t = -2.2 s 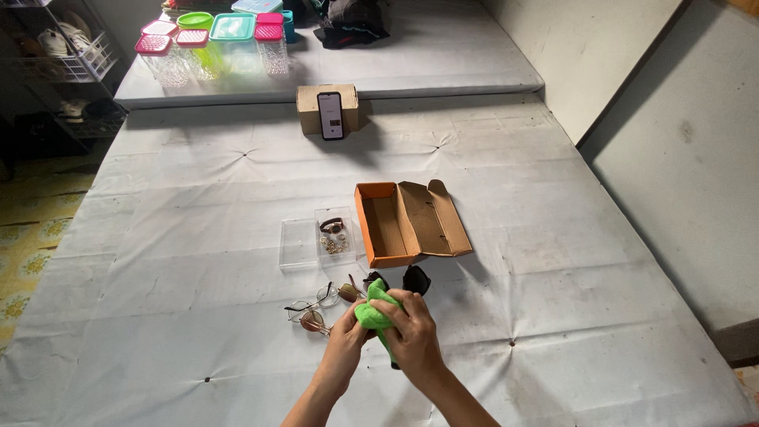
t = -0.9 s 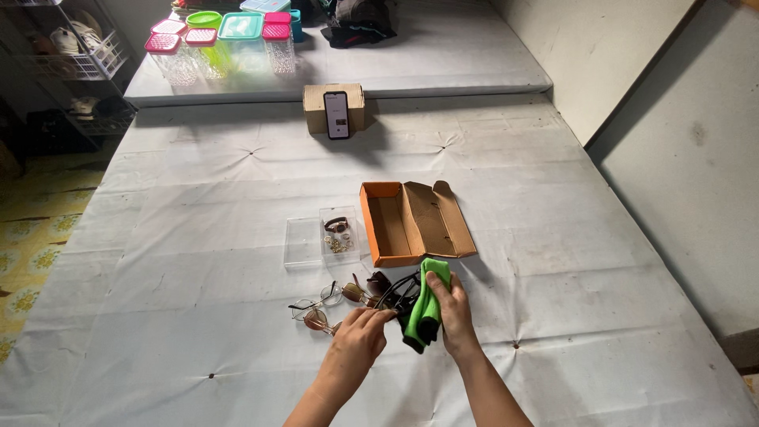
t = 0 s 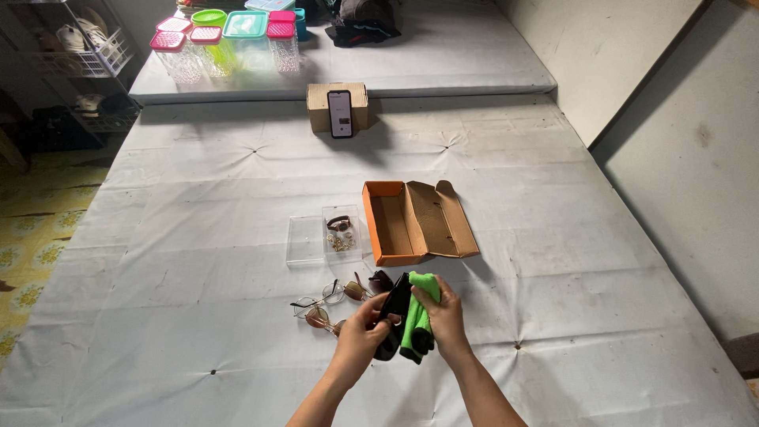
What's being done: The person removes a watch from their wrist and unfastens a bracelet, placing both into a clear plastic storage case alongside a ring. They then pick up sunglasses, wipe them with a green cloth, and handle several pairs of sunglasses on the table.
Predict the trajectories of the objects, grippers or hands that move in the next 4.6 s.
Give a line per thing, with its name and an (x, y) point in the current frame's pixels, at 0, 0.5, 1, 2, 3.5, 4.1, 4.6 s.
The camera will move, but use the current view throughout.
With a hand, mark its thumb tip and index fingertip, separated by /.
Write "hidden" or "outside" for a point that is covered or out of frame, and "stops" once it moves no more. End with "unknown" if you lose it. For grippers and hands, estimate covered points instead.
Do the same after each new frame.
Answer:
green cloth with black trim: (419, 313) (395, 314) (399, 312) (410, 311) (403, 332) (412, 313) (422, 324)
large black sunglasses: (393, 314) (380, 306) (378, 310) (378, 306) (369, 285) (390, 302) (388, 294)
left hand: (389, 321)/(391, 294) (370, 317)/(373, 295) (370, 318)/(373, 300) (373, 311)/(374, 291) (357, 283)/(365, 267) (393, 306)/(393, 287) (390, 298)/(390, 276)
right hand: (412, 288)/(413, 281) (402, 319)/(388, 302) (410, 314)/(393, 299) (423, 315)/(404, 302) (415, 330)/(392, 320) (413, 284)/(410, 281) (408, 301)/(410, 294)

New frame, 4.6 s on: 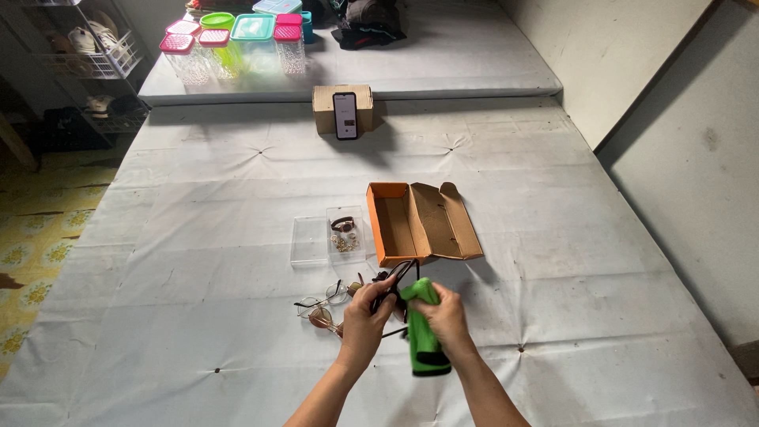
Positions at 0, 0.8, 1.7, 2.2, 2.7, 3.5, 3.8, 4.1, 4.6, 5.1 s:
green cloth with black trim: (425, 325) (434, 295) (426, 290) (459, 294) (404, 315) (405, 328) (432, 309) (406, 329) (406, 325) (429, 309)
large black sunglasses: (391, 294) (392, 305) (398, 323) (358, 278) (365, 275) (380, 284) (384, 294) (380, 286) (383, 286) (387, 296)
left hand: (393, 298)/(393, 277) (390, 303)/(391, 286) (399, 336)/(398, 325) (359, 291)/(362, 284) (374, 287)/(364, 273) (393, 302)/(384, 285) (390, 315)/(384, 294) (391, 305)/(384, 288) (392, 307)/(385, 291) (392, 319)/(388, 303)
right hand: (411, 301)/(413, 294) (419, 290)/(432, 273) (414, 292)/(421, 274) (452, 281)/(464, 262) (421, 287)/(408, 290) (401, 299)/(400, 297) (435, 277)/(436, 276) (403, 299)/(401, 297) (404, 295)/(406, 296) (430, 276)/(428, 278)

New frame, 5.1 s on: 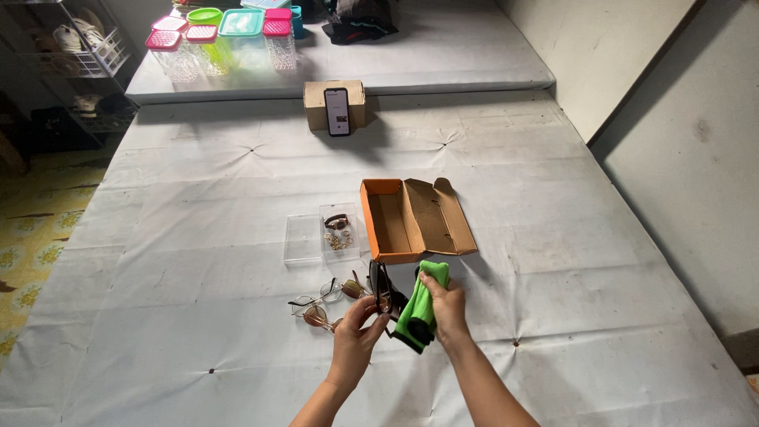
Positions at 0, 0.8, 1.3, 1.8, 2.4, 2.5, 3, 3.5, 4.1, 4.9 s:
green cloth with black trim: (422, 306) (443, 293) (416, 315) (427, 302) (426, 288) (413, 283) (406, 287) (397, 291) (403, 296) (383, 308)
large black sunglasses: (379, 294) (378, 294) (392, 300) (396, 287) (389, 291) (392, 297) (391, 301) (390, 298) (387, 304) (388, 281)
left hand: (385, 317)/(381, 301) (379, 316)/(373, 300) (390, 318)/(383, 294) (379, 306)/(385, 306) (371, 297)/(378, 297) (378, 302)/(384, 300) (374, 301)/(382, 299) (372, 298)/(381, 296) (371, 300)/(380, 301) (380, 318)/(382, 286)
right hand: (423, 273)/(422, 274) (449, 265)/(448, 262) (401, 290)/(402, 288) (418, 294)/(419, 278) (423, 278)/(430, 262) (407, 280)/(411, 268) (408, 286)/(407, 270) (398, 292)/(396, 273) (402, 293)/(400, 276) (397, 311)/(381, 293)

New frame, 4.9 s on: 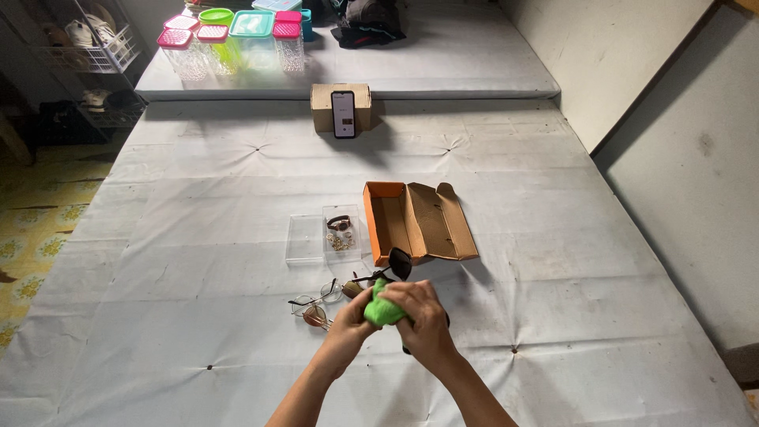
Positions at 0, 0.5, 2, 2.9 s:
green cloth with black trim: (384, 308) (378, 313) (412, 284) (427, 280)
right hand: (398, 311)/(383, 293) (393, 316)/(377, 300) (414, 283)/(414, 262) (430, 275)/(428, 253)

